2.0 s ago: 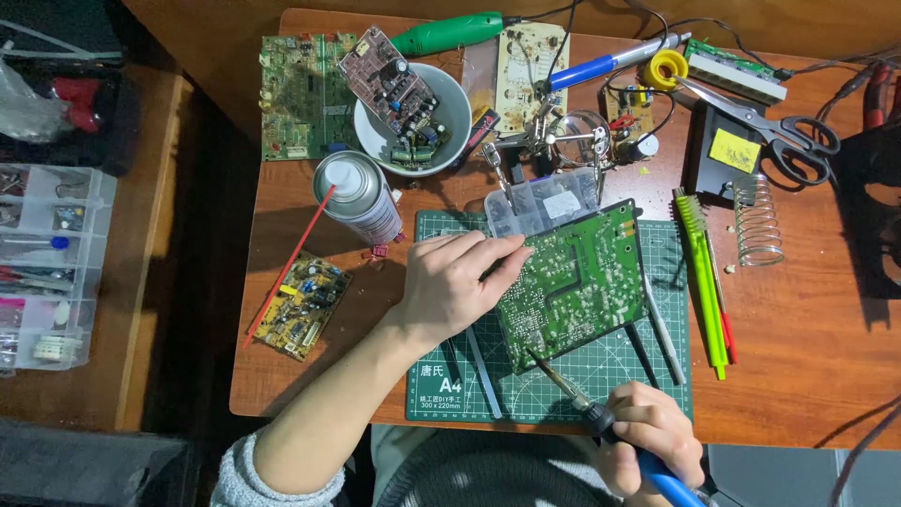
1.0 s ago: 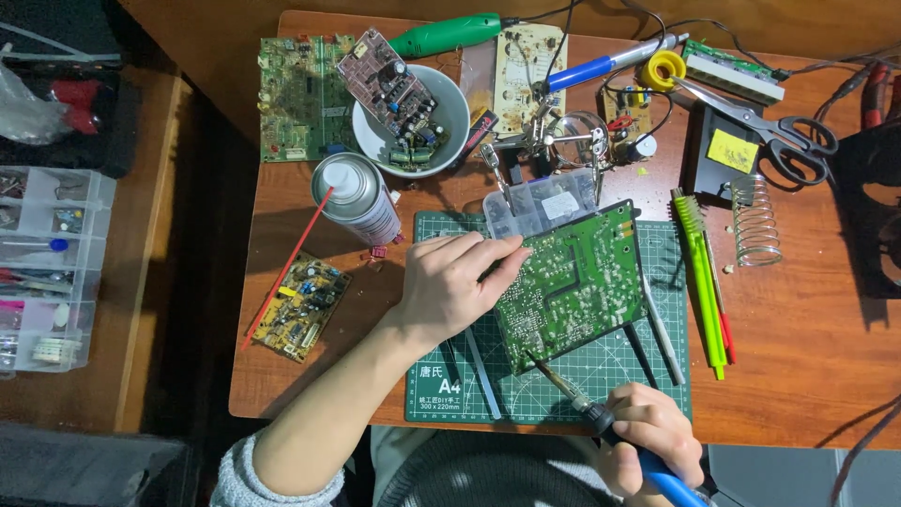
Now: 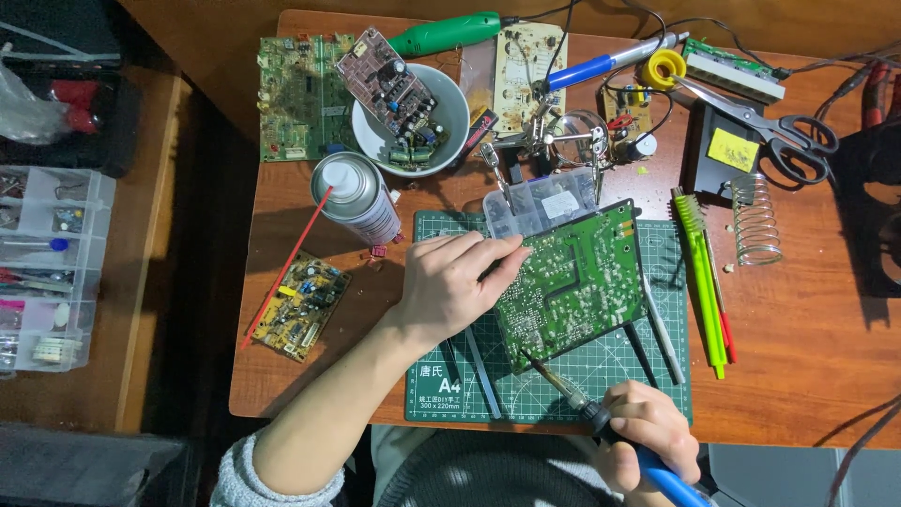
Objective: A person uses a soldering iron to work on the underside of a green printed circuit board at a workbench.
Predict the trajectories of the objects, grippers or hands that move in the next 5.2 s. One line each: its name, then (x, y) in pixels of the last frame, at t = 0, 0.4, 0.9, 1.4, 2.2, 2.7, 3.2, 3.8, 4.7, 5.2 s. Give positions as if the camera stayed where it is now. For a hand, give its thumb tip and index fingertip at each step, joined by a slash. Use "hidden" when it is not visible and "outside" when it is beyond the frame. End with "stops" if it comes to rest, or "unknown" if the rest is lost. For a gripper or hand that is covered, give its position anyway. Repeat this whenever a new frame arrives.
right hand: (626, 442)/(619, 424) (627, 436)/(618, 422) (636, 439)/(628, 424) (635, 438)/(627, 422) (643, 443)/(631, 423) (644, 441)/(633, 424) (644, 445)/(633, 425) (645, 441)/(634, 422) (637, 435)/(626, 417) (634, 437)/(624, 416)

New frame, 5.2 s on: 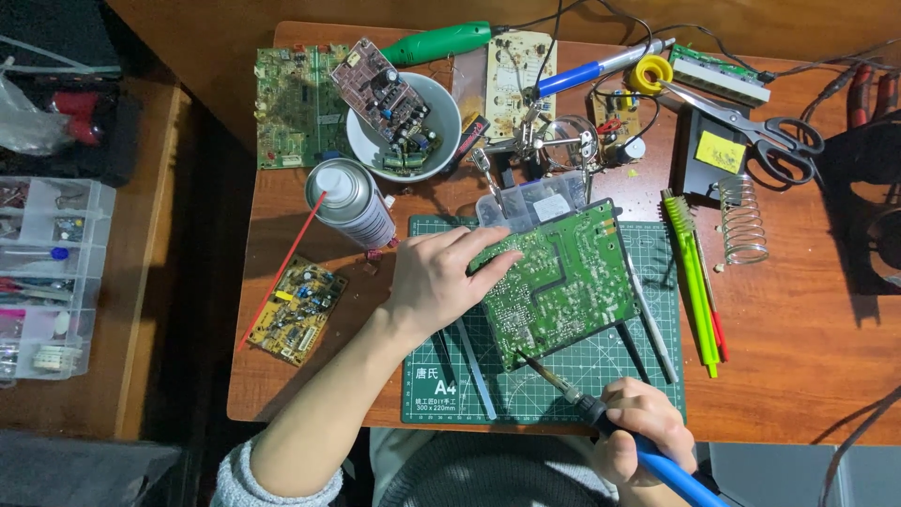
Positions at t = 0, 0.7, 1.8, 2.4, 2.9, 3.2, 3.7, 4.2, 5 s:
left hand: (519, 255)/(508, 233) (517, 255)/(507, 231) (514, 252)/(505, 231) (515, 251)/(505, 230) (516, 252)/(506, 233) (516, 251)/(506, 232) (521, 255)/(504, 234) (527, 268)/(494, 266) (523, 267)/(497, 248)

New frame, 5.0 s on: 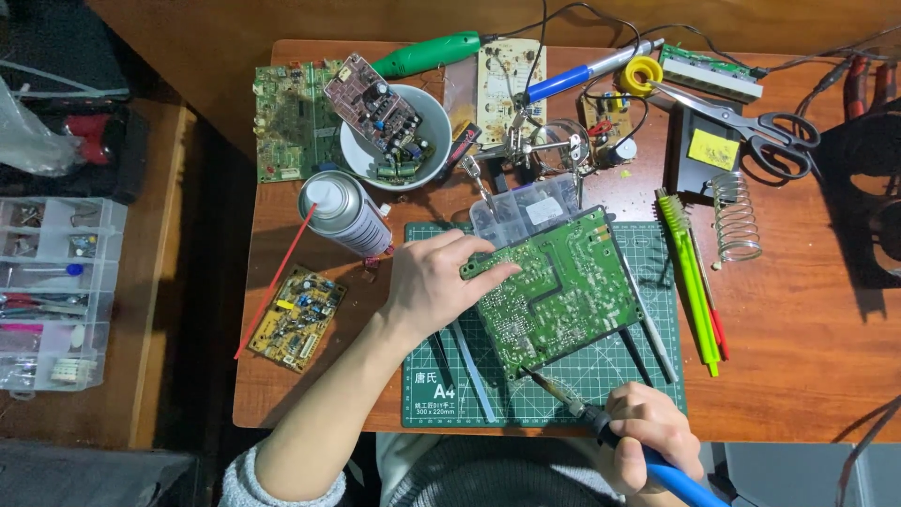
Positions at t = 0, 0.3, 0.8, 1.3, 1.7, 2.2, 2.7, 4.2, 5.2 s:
blue-handled soldering iron: (612, 432) (612, 433) (608, 432) (614, 433) (606, 429) (606, 424) (613, 427) (622, 428) (688, 434)
left hand: (518, 271)/(492, 252) (517, 268)/(483, 260) (517, 265)/(484, 261) (513, 262)/(485, 259) (508, 260)/(482, 257) (509, 259)/(483, 256) (534, 311)/(520, 228) (522, 279)/(514, 233) (525, 284)/(514, 234)
right hand: (628, 434)/(616, 428) (628, 436)/(619, 429) (626, 434)/(611, 428) (632, 437)/(620, 431) (619, 436)/(605, 428) (623, 429)/(609, 422) (631, 430)/(619, 420) (642, 432)/(628, 423) (699, 424)/(681, 424)

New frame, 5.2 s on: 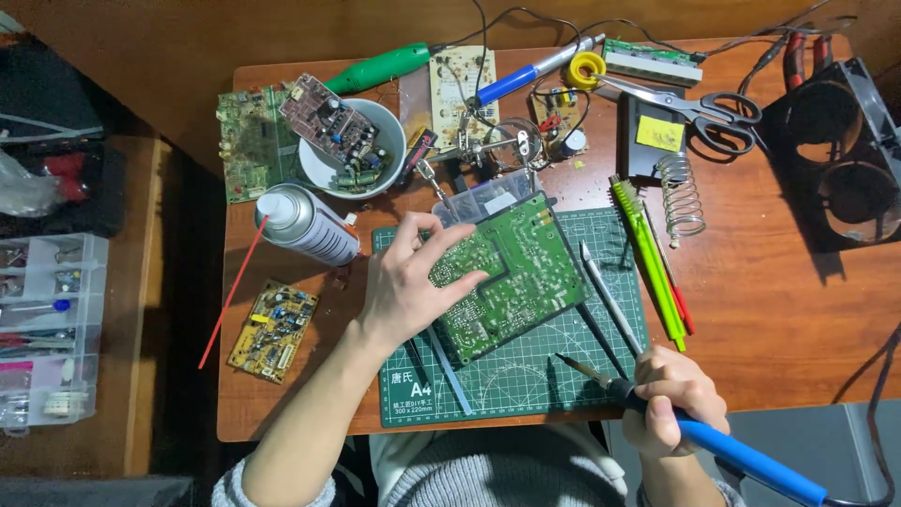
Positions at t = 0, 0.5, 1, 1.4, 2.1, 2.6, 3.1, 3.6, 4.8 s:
blue-handled soldering iron: (648, 407) (639, 406) (578, 406) (569, 402) (566, 404) stops
right hand: (656, 395)/(643, 398) (650, 398)/(636, 401) (588, 407)/(575, 400) (580, 404)/(570, 396) (576, 407)/(567, 398) (576, 411)/(565, 402) stops

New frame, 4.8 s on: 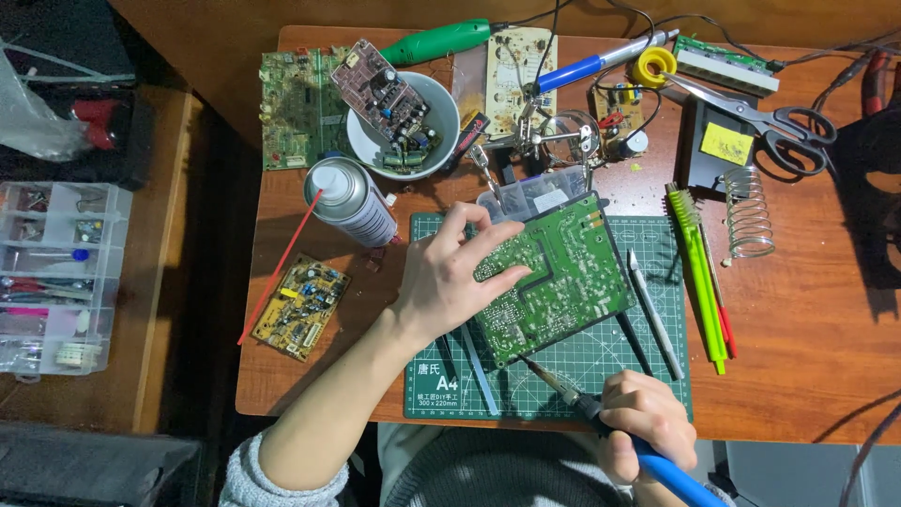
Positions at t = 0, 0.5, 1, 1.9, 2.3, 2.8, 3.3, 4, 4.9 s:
right hand: (619, 432)/(603, 417) (623, 430)/(607, 421) (626, 428)/(611, 414) (625, 425)/(609, 410) (623, 421)/(611, 408) (623, 418)/(610, 406) (624, 414)/(614, 406) stops

